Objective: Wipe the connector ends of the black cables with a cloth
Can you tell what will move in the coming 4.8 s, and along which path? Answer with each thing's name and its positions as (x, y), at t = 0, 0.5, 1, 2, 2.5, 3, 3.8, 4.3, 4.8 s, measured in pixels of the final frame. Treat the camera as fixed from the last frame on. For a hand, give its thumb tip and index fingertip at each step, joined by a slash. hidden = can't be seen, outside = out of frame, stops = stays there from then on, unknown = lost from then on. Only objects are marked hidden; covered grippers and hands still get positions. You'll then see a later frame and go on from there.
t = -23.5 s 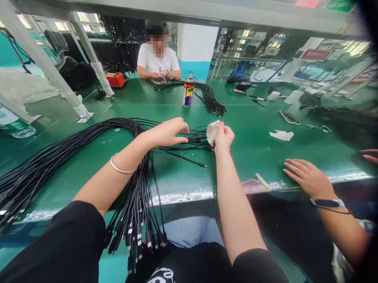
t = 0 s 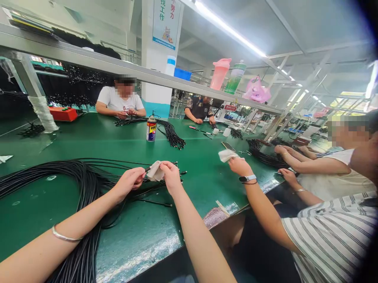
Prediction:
white wiping cloth: (155, 171) (154, 177) (166, 169) (173, 169) (172, 169) (172, 169) (172, 169) (166, 166) (162, 169)
black cable: hidden hidden hidden hidden hidden hidden (110, 186) (156, 168) (152, 168)
left hand: (147, 170)/(143, 178) (150, 176)/(149, 178) (149, 168)/(148, 159) (95, 229)/(98, 233) (109, 242)/(112, 232) (88, 266)/(101, 250) (138, 180)/(118, 191) (166, 170)/(162, 171) unknown
right hand: (160, 165)/(158, 165) (152, 169)/(152, 170) (171, 159)/(169, 164) (179, 159)/(177, 163) (178, 159)/(175, 163) (177, 159)/(174, 163) (180, 158)/(176, 163) (170, 157)/(167, 162) (170, 158)/(165, 164)

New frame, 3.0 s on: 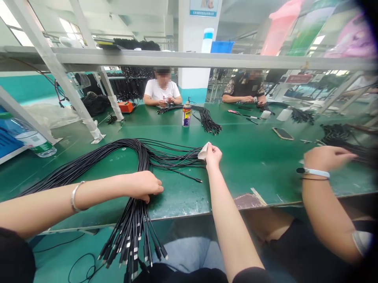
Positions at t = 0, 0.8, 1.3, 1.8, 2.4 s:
white wiping cloth: (204, 152) (203, 152) (197, 148) (194, 151) (193, 153)
black cable: hidden (156, 153) (188, 148) (185, 148) (182, 149)
left hand: (145, 202)/(152, 196) (174, 151)/(161, 157) (197, 151)/(194, 152) unknown
right hand: (209, 143)/(206, 147) (212, 142)/(207, 147) (201, 140)/(199, 144) (202, 141)/(197, 147) (197, 142)/(195, 147)

